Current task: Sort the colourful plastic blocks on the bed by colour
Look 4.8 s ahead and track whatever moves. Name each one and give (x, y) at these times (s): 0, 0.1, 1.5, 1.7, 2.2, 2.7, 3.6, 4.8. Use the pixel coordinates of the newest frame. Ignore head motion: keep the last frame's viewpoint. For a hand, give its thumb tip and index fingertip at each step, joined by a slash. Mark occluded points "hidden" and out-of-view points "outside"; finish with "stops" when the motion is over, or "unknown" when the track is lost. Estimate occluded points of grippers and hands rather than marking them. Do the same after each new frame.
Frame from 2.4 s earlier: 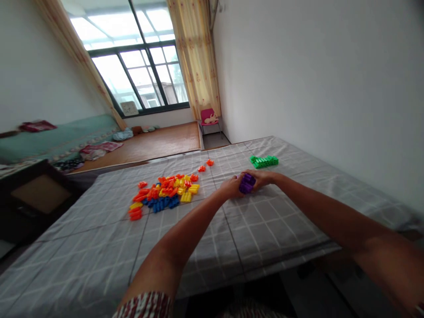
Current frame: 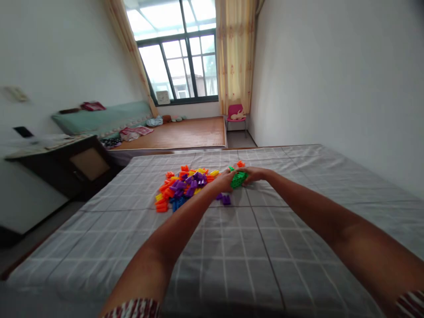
bunch of green blocks: (238, 178) (219, 180) (189, 188) hidden hidden hidden hidden hidden
pile of mixed colourful blocks: (185, 187) (185, 187) (195, 191) (200, 193) (201, 197) (201, 197) (208, 199) (212, 190)
left hand: (232, 191)/(238, 171) (215, 187)/(222, 171) (178, 175)/(184, 177) (190, 174)/(195, 176) (197, 165)/(202, 166) (197, 168)/(199, 167) (188, 197)/(190, 192) (195, 177)/(199, 179)
right hand: (244, 185)/(233, 174) (220, 183)/(213, 172) (219, 174)/(218, 175) (219, 174)/(218, 176) (233, 172)/(229, 173) (235, 178)/(230, 175) (234, 174)/(226, 175) (210, 210)/(204, 207)

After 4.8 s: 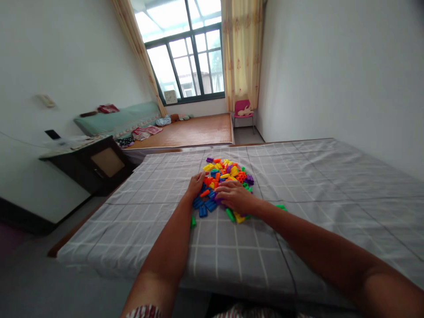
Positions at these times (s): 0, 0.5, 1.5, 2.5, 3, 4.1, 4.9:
pile of mixed colourful blocks: (224, 184) (222, 193) (222, 182) (222, 182) (222, 182) (222, 182) (231, 185)
left hand: (206, 172)/(209, 174) (214, 176)/(218, 175) (203, 173)/(199, 168) (201, 170)/(198, 165) (198, 180)/(201, 177) (176, 182)/(175, 179) (228, 170)/(227, 166)
right hand: (222, 203)/(216, 201) (239, 174)/(235, 170) (260, 165)/(263, 160) (260, 162)/(262, 156) (284, 183)/(284, 175) (184, 240)/(175, 231) (252, 175)/(247, 169)

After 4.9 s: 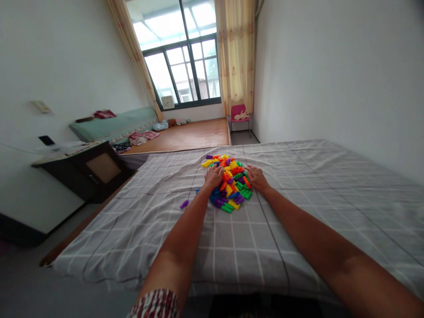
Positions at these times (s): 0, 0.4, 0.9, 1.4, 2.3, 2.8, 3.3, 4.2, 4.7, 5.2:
left hand: (225, 169)/(225, 166) (246, 200)/(249, 191) (207, 172)/(208, 173) (206, 169)/(209, 169) (220, 174)/(223, 171) (206, 172)/(206, 169) (199, 178)/(202, 177) (200, 179)/(202, 178) (200, 179)/(202, 179) (200, 175)/(202, 177)
right hand: (248, 174)/(244, 169) (248, 177)/(242, 172) (249, 176)/(245, 172) (244, 176)/(241, 176) (236, 182)/(231, 175) (239, 179)/(236, 176) unknown

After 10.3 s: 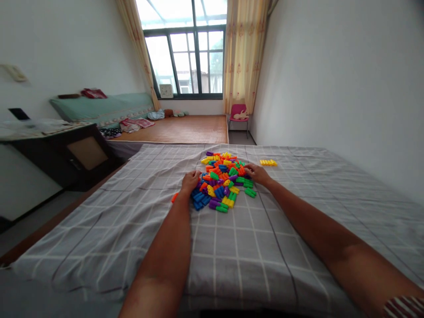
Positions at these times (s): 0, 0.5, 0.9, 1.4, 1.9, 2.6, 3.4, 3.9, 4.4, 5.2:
yellow block: (211, 191) (211, 191) (211, 191) (260, 166) (268, 171) (266, 167) stops
yellow block: hidden hidden hidden hidden hidden hidden hidden (233, 182) (240, 174) (268, 170)
left hand: (199, 172)/(201, 174) (200, 173)/(202, 178) (199, 172)/(201, 175) (201, 173)/(201, 179) (201, 173)/(201, 178) (201, 174)/(202, 176) (186, 165)/(188, 163) (179, 162)/(184, 160) (183, 192)/(176, 192) (187, 173)/(188, 172)
right hand: (246, 170)/(243, 169) (228, 187)/(225, 184) (212, 196)/(206, 187) (255, 170)/(259, 166) (268, 175)/(269, 170) (267, 173)/(265, 172) (230, 189)/(227, 188) (237, 182)/(233, 180) (243, 175)/(239, 171) unknown

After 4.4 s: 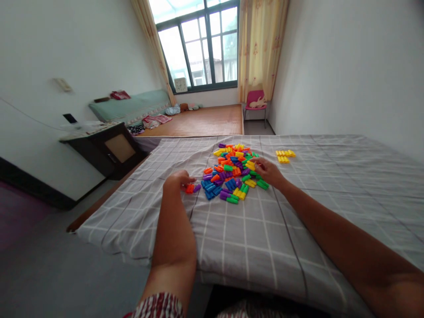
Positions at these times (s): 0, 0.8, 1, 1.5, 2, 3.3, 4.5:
yellow block: (251, 165) (284, 161) (291, 160) stops
yellow block: (251, 183) (251, 183) (251, 183) (251, 183) (248, 181) (294, 160) (292, 161)
left hand: (196, 182)/(190, 182) (200, 164)/(201, 163) (202, 166)/(204, 165) stops

